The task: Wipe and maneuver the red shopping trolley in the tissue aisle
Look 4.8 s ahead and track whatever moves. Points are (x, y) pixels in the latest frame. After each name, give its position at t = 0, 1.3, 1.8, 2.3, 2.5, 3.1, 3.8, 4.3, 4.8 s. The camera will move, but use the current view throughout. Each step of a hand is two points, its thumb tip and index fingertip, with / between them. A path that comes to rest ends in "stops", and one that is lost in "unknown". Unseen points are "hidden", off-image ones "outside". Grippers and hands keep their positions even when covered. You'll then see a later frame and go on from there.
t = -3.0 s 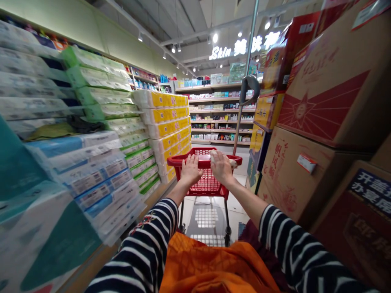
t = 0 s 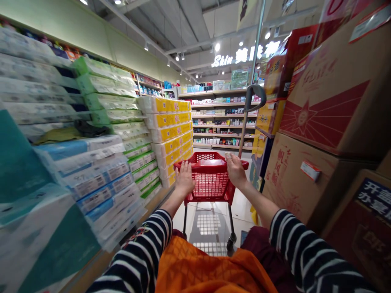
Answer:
crumpled white wiping cloth: (230, 157) (203, 162) (179, 162) (197, 162) (198, 162) (214, 162) (209, 160) (218, 162) (193, 160)
left hand: (192, 179)/(190, 163) (204, 165)/(202, 156) (182, 165)/(181, 158) (196, 167)/(197, 159) (199, 166)/(199, 158) (211, 166)/(214, 157) (211, 160)/(211, 157) (223, 167)/(225, 161) (197, 166)/(199, 159)
right hand: (228, 163)/(224, 155) (213, 167)/(212, 156) (218, 170)/(217, 161) (224, 172)/(223, 161) (228, 173)/(228, 161) (232, 174)/(229, 161) (234, 162)/(237, 158) (237, 162)/(237, 156) (217, 169)/(217, 162)

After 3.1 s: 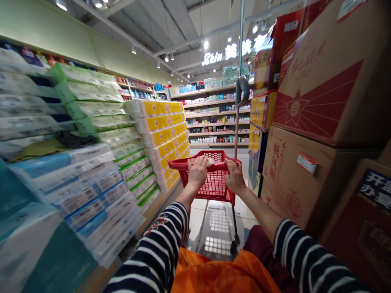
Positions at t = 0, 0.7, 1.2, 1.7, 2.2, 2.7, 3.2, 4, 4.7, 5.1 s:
red shopping trolley: (210, 177) (207, 177) (202, 179) (201, 180) (201, 180) (202, 180) (202, 178) (202, 177) (202, 176) (205, 176)
crumpled white wiping cloth: (208, 163) (203, 161) (212, 162) (186, 163) (197, 163) (207, 164) (201, 162) (203, 169) (195, 168) (190, 162)
left hand: (205, 168)/(208, 158) (204, 161)/(205, 158) (217, 168)/(220, 161) (190, 169)/(192, 161) (196, 170)/(198, 161) (205, 169)/(207, 161) (202, 165)/(202, 159) (219, 165)/(221, 159) (211, 164)/(211, 158) (194, 163)/(192, 158)
right hand: (227, 174)/(223, 160) (229, 161)/(232, 157) (233, 161)/(232, 155) (211, 170)/(211, 163) (214, 170)/(213, 162) (213, 168)/(212, 160) (211, 170)/(211, 161) (221, 168)/(220, 159) stops

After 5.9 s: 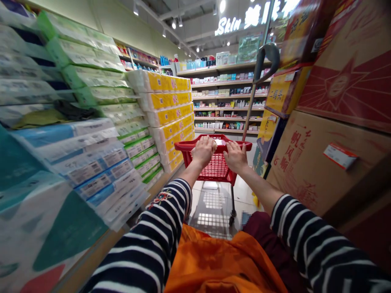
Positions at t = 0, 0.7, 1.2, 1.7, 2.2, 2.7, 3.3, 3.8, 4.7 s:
red shopping trolley: (213, 159) (212, 161) (210, 162) (207, 155) (210, 153) (212, 150) (212, 155) (215, 159) (202, 160)
crumpled white wiping cloth: (213, 145) (218, 141) (207, 141) (215, 147) (211, 145) (236, 142) (227, 139) (223, 143) (218, 144)
left hand: (214, 146)/(212, 140) (216, 145)/(215, 134) (209, 149)/(206, 135) (200, 152)/(196, 141) (199, 152)/(196, 142) (206, 150)/(201, 141) (201, 151)/(197, 148) (210, 157)/(207, 154) (219, 160)/(216, 153)
right hand: (224, 151)/(225, 143) (220, 147)/(218, 139) (205, 146)/(202, 141) (220, 148)/(216, 140) (211, 148)/(208, 143) (236, 144)/(233, 138) (226, 143)/(222, 138) (226, 145)/(221, 139) (222, 146)/(216, 144)

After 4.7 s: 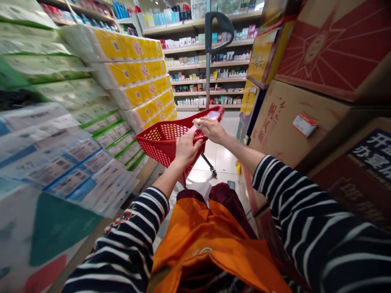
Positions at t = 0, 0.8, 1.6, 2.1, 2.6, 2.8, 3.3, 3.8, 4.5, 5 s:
crumpled white wiping cloth: (197, 124) (209, 122) (204, 127) (201, 127) (199, 129) (219, 121) (209, 122) (192, 134) (200, 130) (183, 140)
left hand: (199, 140)/(196, 133) (193, 147)/(189, 134) (189, 155)/(186, 141) (184, 156)/(181, 143) (182, 158)/(179, 145) (180, 159)/(177, 146) (177, 159)/(174, 148) (173, 164)/(168, 150) (178, 164)/(175, 149) (162, 167)/(156, 155)
right hand: (201, 125)/(196, 123) (209, 125)/(204, 123) (209, 130)/(206, 125) (205, 132)/(202, 125) (205, 137)/(200, 130) (216, 129)/(213, 122) (210, 128)/(207, 121) (197, 140)/(192, 132) (200, 135)/(197, 128) (185, 144)/(182, 139)

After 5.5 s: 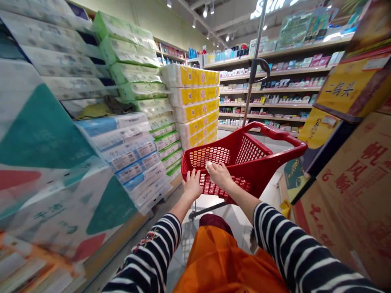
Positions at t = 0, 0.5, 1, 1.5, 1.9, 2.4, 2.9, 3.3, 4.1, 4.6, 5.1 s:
crumpled white wiping cloth: (209, 166) (209, 165) (218, 163) (231, 160) (280, 145) (278, 144) (243, 157) (236, 159) (230, 169) (218, 172) (207, 174)
left hand: (199, 185)/(199, 170) (196, 185)/(193, 171) (194, 185)/(192, 171) (199, 182)/(197, 169) (221, 180)/(220, 165) (223, 182)/(223, 166) (217, 183)/(219, 167) (220, 179)/(220, 163) (222, 172)/(227, 163) (215, 171)/(215, 167) (204, 173)/(204, 167)
right hand: (212, 171)/(209, 163) (211, 172)/(207, 164) (219, 171)/(215, 163) (235, 169)/(229, 162) (278, 154)/(276, 147) (277, 152)/(275, 143) (247, 165)/(242, 157) (241, 167)/(236, 156) (247, 173)/(241, 161) stops

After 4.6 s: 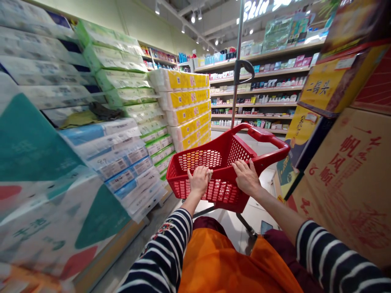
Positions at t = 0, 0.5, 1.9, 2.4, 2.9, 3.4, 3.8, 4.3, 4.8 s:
crumpled white wiping cloth: (209, 173) (199, 177) (209, 175) (227, 173) (223, 174) (216, 174) (244, 164) (248, 154) (266, 146)
left hand: (206, 173)/(206, 168) (196, 176)/(196, 169) (206, 177)/(207, 169) (222, 175)/(223, 167) (219, 175)/(219, 165) (210, 187)/(210, 169) (205, 186)/(206, 171) stops
right hand: (239, 174)/(231, 164) (236, 175)/(230, 164) (236, 180)/(231, 167) (235, 179)/(230, 167) (233, 178)/(229, 166) (216, 182)/(215, 170) (251, 161)/(246, 156) (249, 164)/(248, 152) (262, 158)/(265, 145)

